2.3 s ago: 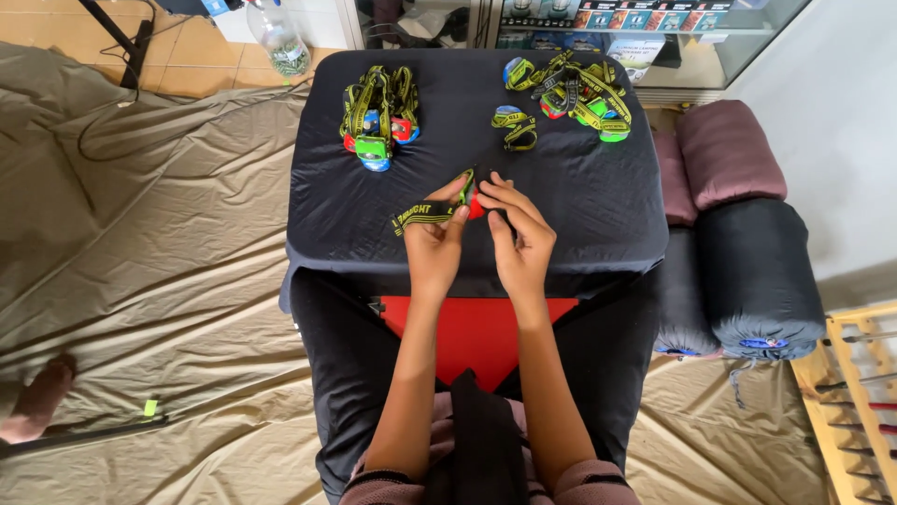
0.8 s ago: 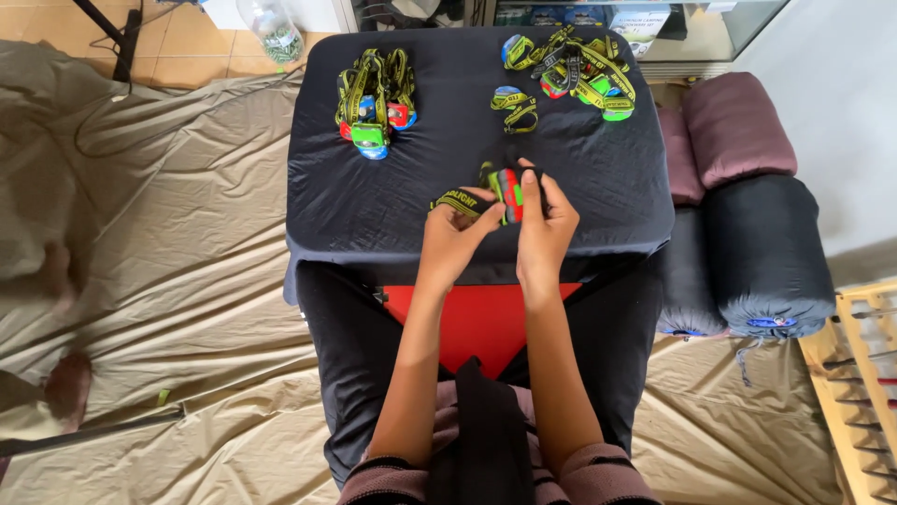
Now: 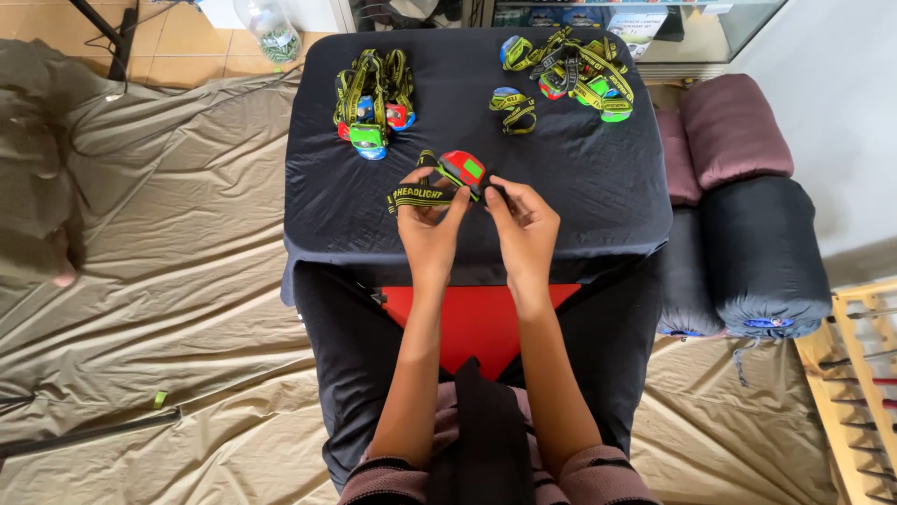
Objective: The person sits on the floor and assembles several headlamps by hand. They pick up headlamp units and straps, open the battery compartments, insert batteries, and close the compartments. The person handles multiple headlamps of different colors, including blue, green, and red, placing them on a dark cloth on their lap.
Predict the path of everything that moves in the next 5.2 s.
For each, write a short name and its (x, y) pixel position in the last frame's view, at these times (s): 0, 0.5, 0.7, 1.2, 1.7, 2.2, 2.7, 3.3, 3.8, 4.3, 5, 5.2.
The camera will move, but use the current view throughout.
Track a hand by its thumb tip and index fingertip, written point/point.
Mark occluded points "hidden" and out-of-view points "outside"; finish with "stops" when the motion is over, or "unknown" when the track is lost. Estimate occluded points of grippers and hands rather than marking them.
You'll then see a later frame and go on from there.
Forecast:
red and gray headlamp with black-yellow strap: (458, 173) (458, 178) (462, 182) (473, 182) (459, 186) (441, 193) (434, 201) (445, 189) (446, 192) (449, 194) (483, 213) (471, 190)
small black wiping cloth: (496, 195) (492, 184) (495, 189) (519, 200) (504, 198) (465, 202) (448, 202) (471, 203) (460, 186) (464, 198) (506, 197) (522, 197)
left hand: (465, 186)/(432, 168) (462, 186)/(441, 170) (465, 189)/(448, 174) (460, 190)/(448, 170) (448, 189)/(434, 168) (441, 192)/(423, 175) (441, 204)/(425, 183) (444, 189)/(429, 173) (448, 194)/(433, 175) (455, 193)/(442, 174) (473, 212)/(466, 189) (457, 199)/(446, 175)
right hand: (486, 188)/(490, 176) (474, 204)/(477, 180) (476, 207)/(482, 184) (496, 187)/(500, 170) (492, 189)/(492, 171) (469, 203)/(448, 183) (449, 214)/(426, 195) (465, 216)/(449, 209) (466, 210)/(448, 200) (465, 208)/(442, 187) (509, 182)/(491, 173) (546, 177)/(526, 168)

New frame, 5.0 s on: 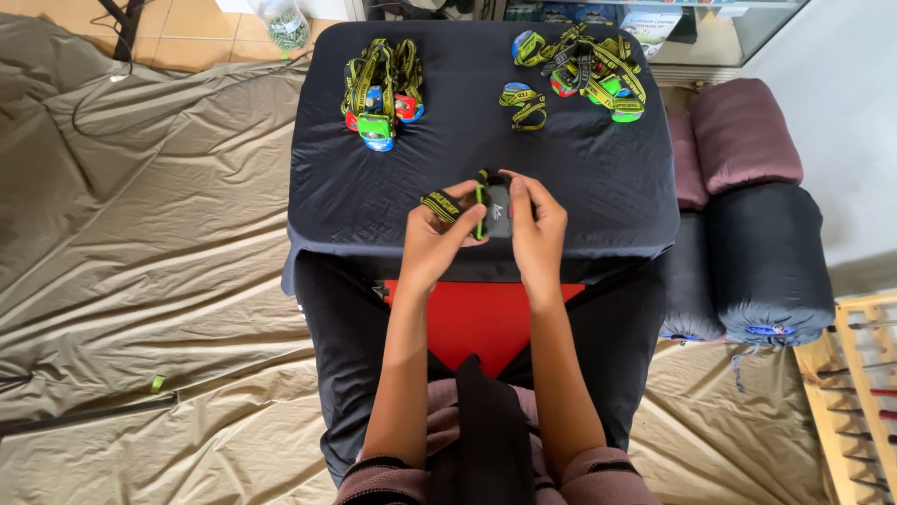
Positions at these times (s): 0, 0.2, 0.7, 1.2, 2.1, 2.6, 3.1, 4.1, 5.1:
red and gray headlamp with black-yellow strap: (492, 209) (480, 186) (470, 193) (470, 185) (467, 174) (471, 188) (449, 198) (459, 209) (464, 193)
small black wiping cloth: (516, 194) (533, 194) (480, 183) (479, 194) (545, 194) (509, 195) (476, 212) (498, 218) (526, 208)
left hand: (482, 208)/(475, 184) (466, 194)/(455, 169) (497, 197)/(486, 172) (479, 198)/(464, 171) (451, 182)/(438, 160) (468, 188)/(449, 174) (454, 175)/(430, 179) (445, 179)/(452, 181) (437, 177)/(460, 187)
right hand: (520, 178)/(502, 169) (557, 175)/(537, 165) (492, 188)/(481, 163) (479, 197)/(473, 180) (545, 185)/(547, 200) (492, 188)/(502, 184) (450, 212)/(462, 196) (488, 201)/(483, 204) (512, 185)/(504, 171)

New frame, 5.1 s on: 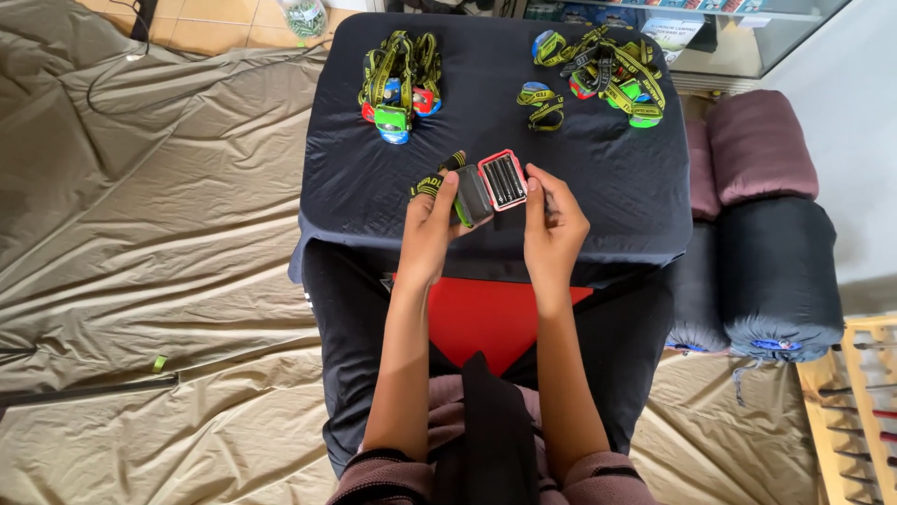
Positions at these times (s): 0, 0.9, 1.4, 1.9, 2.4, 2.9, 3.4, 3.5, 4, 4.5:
red and gray headlamp with black-yellow strap: (485, 189) (499, 172) (482, 168) (490, 178) (503, 177) (482, 174) (486, 180) stops
small black wiping cloth: (547, 208) (511, 203) (486, 196) (497, 196) (499, 195) (492, 203) (497, 213) (509, 234) (511, 227) (505, 216)
left hand: (460, 172)/(481, 184) (474, 188)/(477, 171) (464, 185)/(461, 166) (477, 199)/(472, 173) (485, 195)/(483, 166) (462, 190)/(460, 167) (471, 196)/(469, 169) (463, 191)/(461, 164) (461, 197)/(462, 175) (475, 198)/(471, 175)
right hand: (534, 184)/(527, 169) (517, 190)/(537, 181) (484, 200)/(477, 177) (488, 196)/(490, 173) (503, 196)/(488, 192) (493, 205)/(473, 193) (498, 208)/(476, 191) (493, 222)/(471, 212) (493, 214)/(477, 207) (500, 204)/(479, 192)

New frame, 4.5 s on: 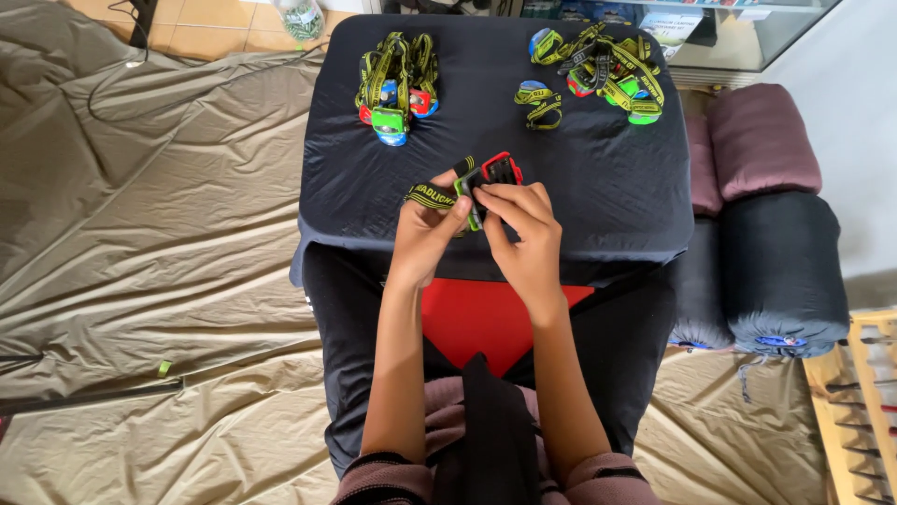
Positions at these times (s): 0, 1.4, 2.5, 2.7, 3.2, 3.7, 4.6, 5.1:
small black wiping cloth: (500, 216) (521, 211) (522, 201) (511, 202) (520, 193) (518, 193) (550, 200) (530, 220)
left hand: (471, 198)/(466, 175) (478, 210)/(468, 177) (491, 218)/(485, 192) (472, 203)/(463, 180) (488, 211)/(479, 185) (480, 215)/(474, 185) (447, 191)/(440, 175) (450, 195)/(455, 175)
right hand: (495, 203)/(473, 192) (514, 204)/(501, 198) (514, 191)/(509, 179) (500, 198)/(495, 193) (513, 187)/(510, 172) (516, 188)/(509, 182) (567, 199)/(560, 196) (531, 188)/(533, 202)

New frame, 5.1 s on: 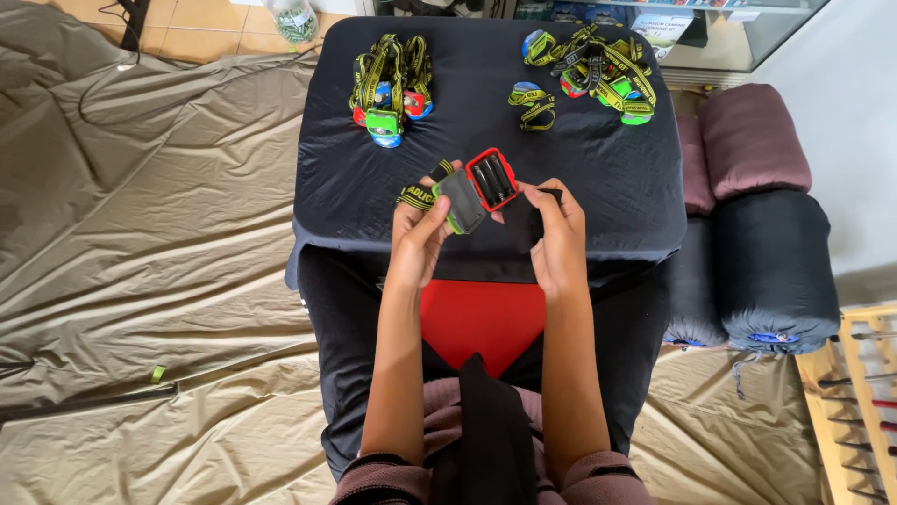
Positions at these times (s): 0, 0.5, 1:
small black wiping cloth: (526, 220) (545, 207) (526, 214)
left hand: (446, 196)/(450, 176) (454, 199)/(443, 182) (466, 202)/(439, 183)
right hand: (526, 188)/(528, 202) (519, 183)/(531, 196) (494, 195)/(517, 207)

